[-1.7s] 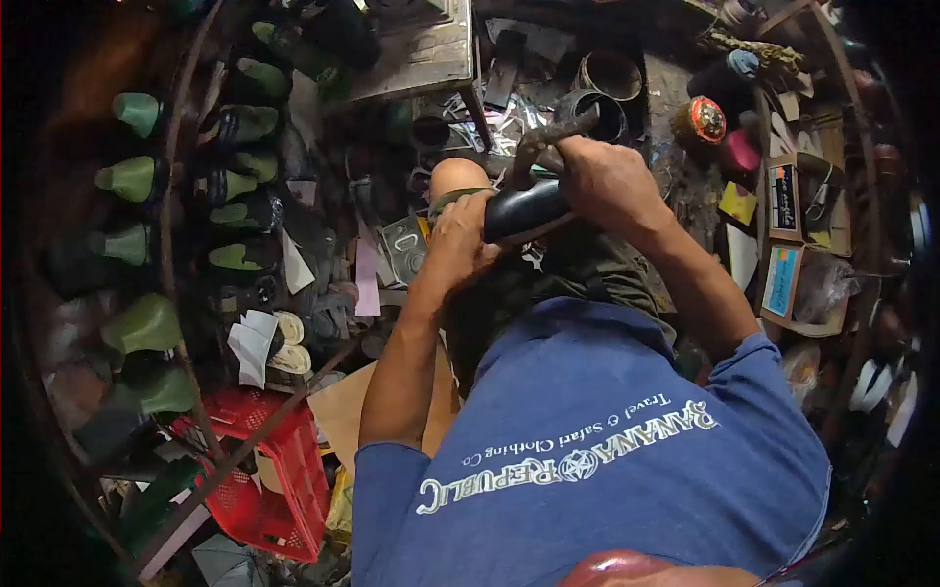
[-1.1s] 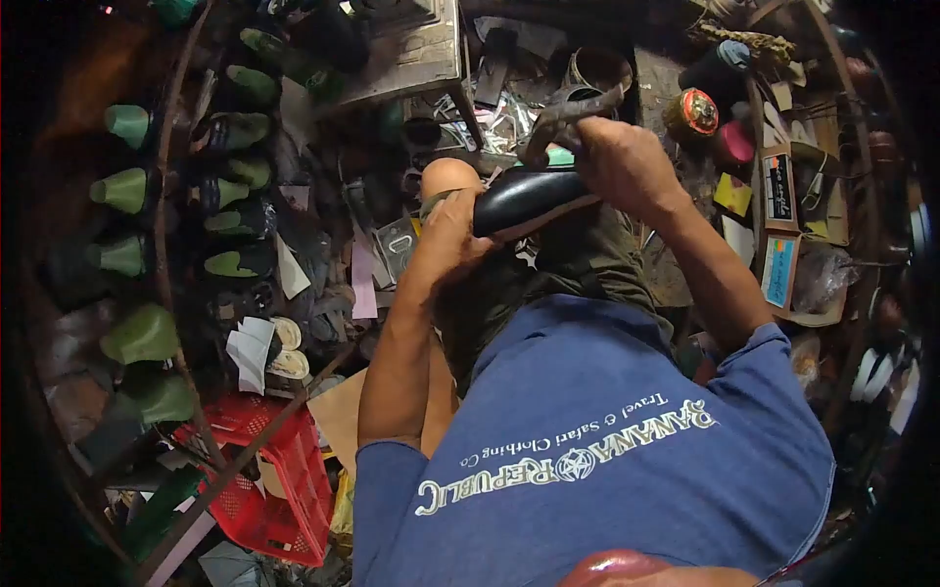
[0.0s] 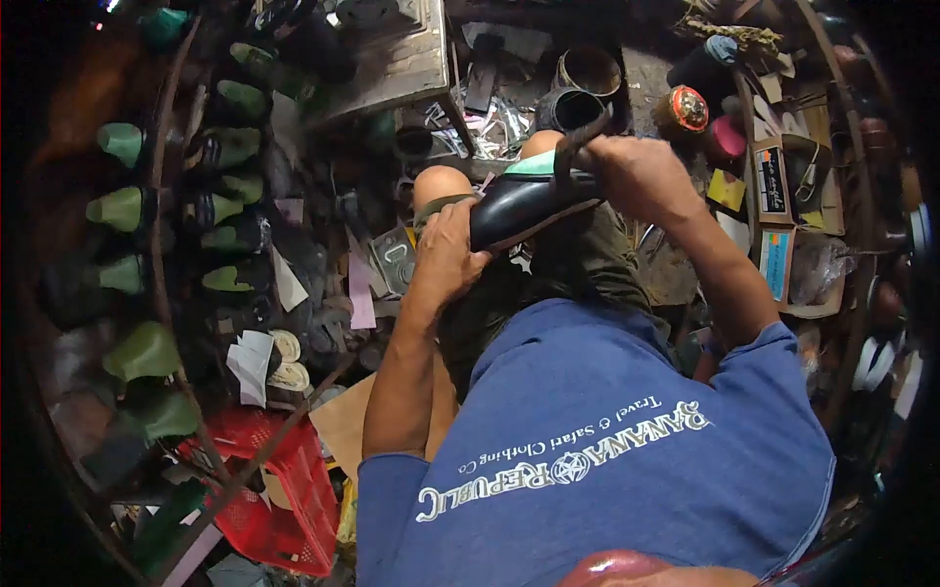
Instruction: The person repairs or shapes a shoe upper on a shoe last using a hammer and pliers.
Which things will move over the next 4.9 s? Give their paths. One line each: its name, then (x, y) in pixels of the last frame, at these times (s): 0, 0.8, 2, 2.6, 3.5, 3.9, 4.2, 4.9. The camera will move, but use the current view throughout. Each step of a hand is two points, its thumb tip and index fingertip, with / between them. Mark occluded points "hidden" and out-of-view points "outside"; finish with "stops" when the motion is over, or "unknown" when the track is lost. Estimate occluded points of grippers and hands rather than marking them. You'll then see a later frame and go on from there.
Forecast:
metal lasting pliers with hammer head: (579, 142) (506, 148) (518, 153) (644, 151) hidden hidden hidden hidden
black leather shoe on green last: (532, 203) (517, 218) (509, 212) (538, 189) (549, 194) (551, 213) (524, 170) (509, 84)
left hand: (485, 249)/(474, 199) (481, 253)/(476, 204) (480, 241)/(475, 197) (510, 242)/(482, 190) (501, 245)/(493, 192) (483, 240)/(508, 166) (495, 193)/(464, 154) (524, 142)/(526, 104)
right hand: (605, 166)/(600, 156) (542, 172)/(529, 159) (551, 168)/(543, 159) (641, 162)/(650, 149) (595, 156)/(593, 167) (603, 195)/(580, 182) (574, 190)/(558, 173) (553, 144)/(563, 125)

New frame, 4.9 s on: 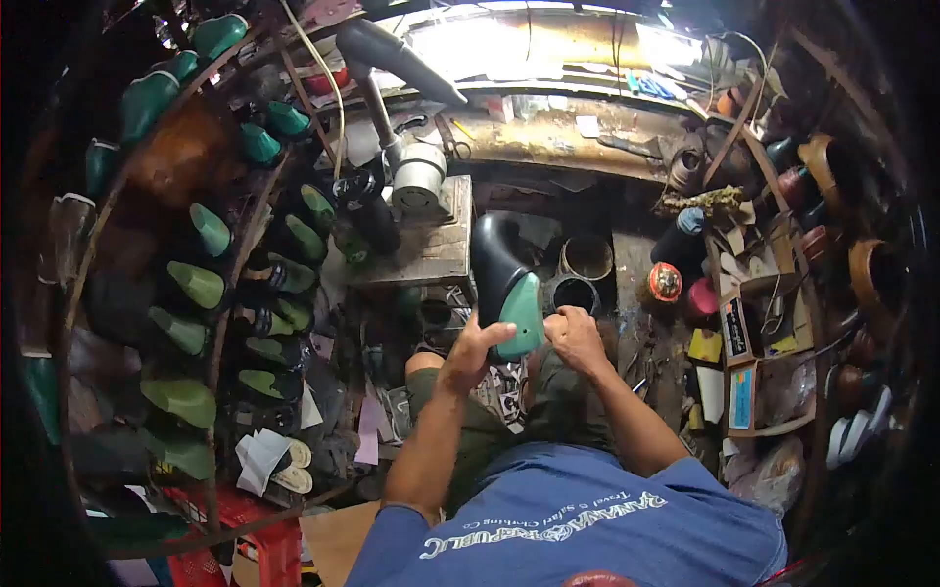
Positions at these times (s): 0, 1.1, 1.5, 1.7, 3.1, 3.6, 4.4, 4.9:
black leather shoe on green last: (507, 286) (487, 144) (490, 135) (489, 130) (481, 138) (482, 139) (484, 134) (485, 132)
left hand: (512, 329)/(518, 300) (504, 150)/(494, 156) (505, 134)/(498, 144) (507, 123)/(486, 136) (493, 146)/(501, 147) (492, 146)/(500, 148) (498, 134)/(491, 142) (497, 126)/(489, 136)

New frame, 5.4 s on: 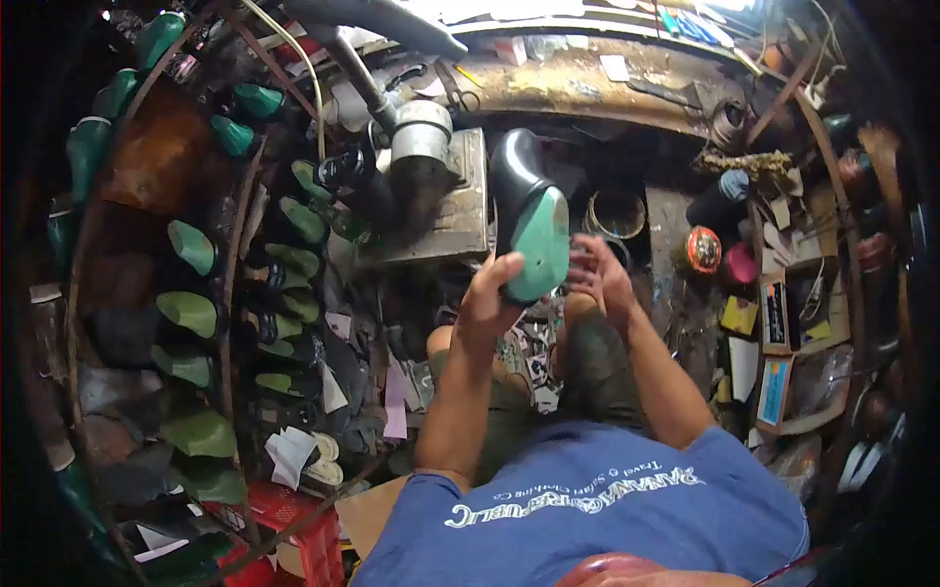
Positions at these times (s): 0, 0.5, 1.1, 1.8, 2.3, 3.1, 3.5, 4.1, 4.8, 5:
black leather shoe on green last: (530, 214) (564, 325) (585, 345) (595, 348) (592, 348) (546, 273) (525, 143) (520, 98) (504, 87) (503, 87)
left hand: (514, 255)/(548, 246) (526, 342)/(568, 344) (562, 355)/(588, 354) (559, 369)/(576, 343) (567, 373)/(572, 342) (507, 298)/(499, 284) (463, 331)/(446, 322) stops
right hand: (595, 239)/(571, 241) (592, 239)/(558, 248) (597, 259)/(562, 277) (598, 266)/(561, 285) (606, 263)/(566, 279) (571, 293)/(556, 301) (544, 150)/(533, 157) (544, 100)/(530, 103) (527, 81)/(515, 89) (529, 80)/(514, 86)

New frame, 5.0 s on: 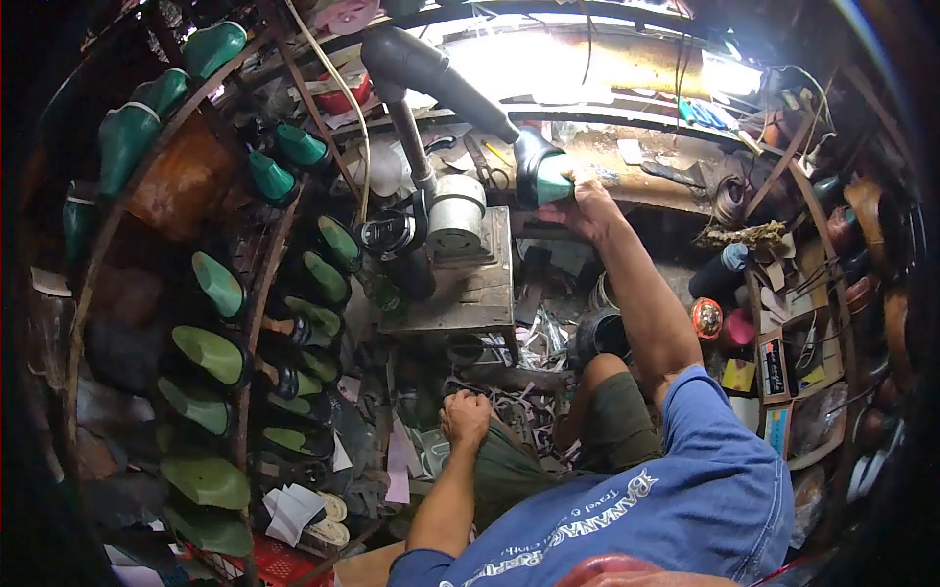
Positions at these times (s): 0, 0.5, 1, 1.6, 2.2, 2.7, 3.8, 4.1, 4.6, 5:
black leather shoe on green last: (540, 169) (536, 170) (539, 172) (534, 184) (532, 177) (531, 172) (536, 171) (533, 178) (528, 196) (551, 296)
right hand: (565, 165)/(550, 169) (556, 165)/(545, 169) (562, 173)/(548, 175) (558, 191)/(552, 193) (555, 173)/(546, 174) (563, 161)/(547, 161) (560, 170)/(552, 170) (558, 185)/(551, 184) (563, 201)/(566, 204) (606, 301)/(592, 312)

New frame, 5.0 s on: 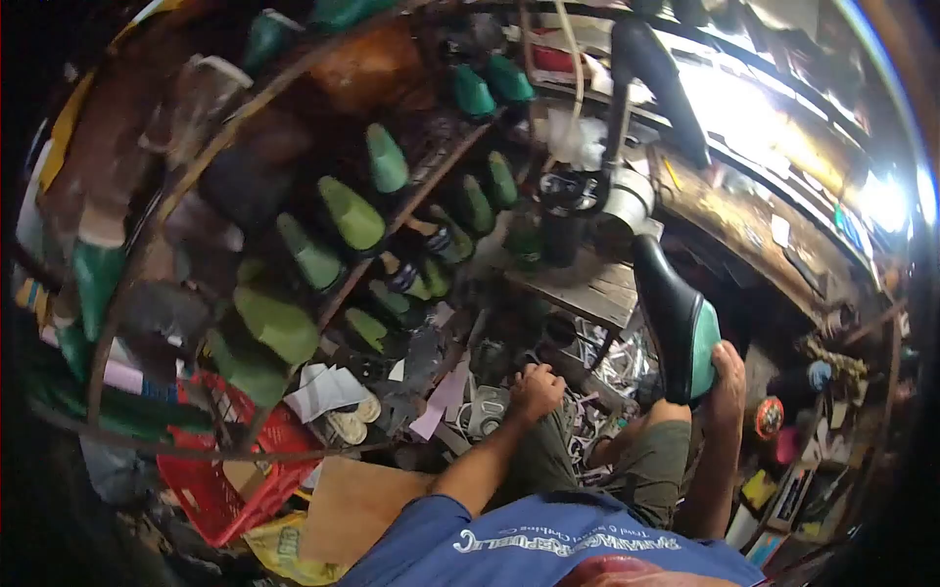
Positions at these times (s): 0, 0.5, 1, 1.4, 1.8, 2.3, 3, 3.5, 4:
black leather shoe on green last: (676, 316) (524, 190) (426, 119) stops
black leather shoe on green last: (383, 156) (383, 156) (383, 156) (386, 145) (455, 201) (593, 394) (662, 397) (660, 370) (682, 265)
left hand: (561, 381)/(552, 371) (549, 377)/(539, 369) (537, 378)/(529, 374) (537, 377)/(529, 375) (533, 379)/(526, 377) (562, 379)/(610, 389) (641, 461)/(633, 404) (651, 417)/(644, 374) (690, 298)/(667, 272)
right hand: (717, 343)/(700, 347) (581, 175)/(568, 188) (422, 118)/(441, 109) (379, 149)/(411, 143) (506, 192)/(494, 203) (625, 450)/(634, 425) (693, 359)/(685, 352) (674, 388)/(696, 367) (663, 400)/(677, 402)

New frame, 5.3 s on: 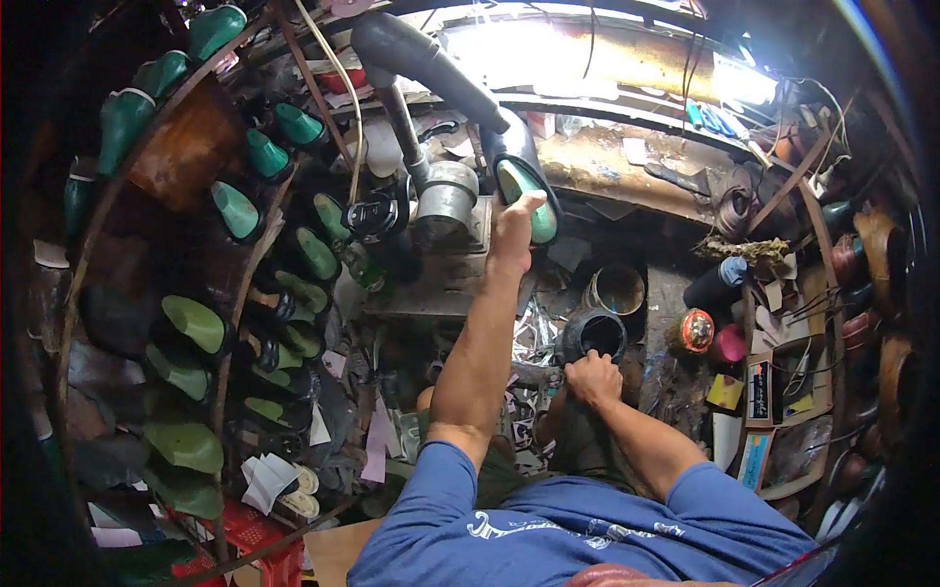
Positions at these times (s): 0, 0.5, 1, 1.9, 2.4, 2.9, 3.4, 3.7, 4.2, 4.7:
black leather shoe on green last: (515, 173) (514, 171) (518, 157) (520, 175) (523, 170) (517, 166) (512, 155) (516, 152) stops
left hand: (536, 192)/(527, 183) (542, 206)/(488, 193) (543, 205)/(482, 182) (522, 186)/(527, 183) (524, 178)/(531, 172) (542, 186)/(506, 177) (542, 194)/(480, 176) (545, 193)/(478, 171) (552, 199)/(484, 161) (547, 201)/(485, 176)

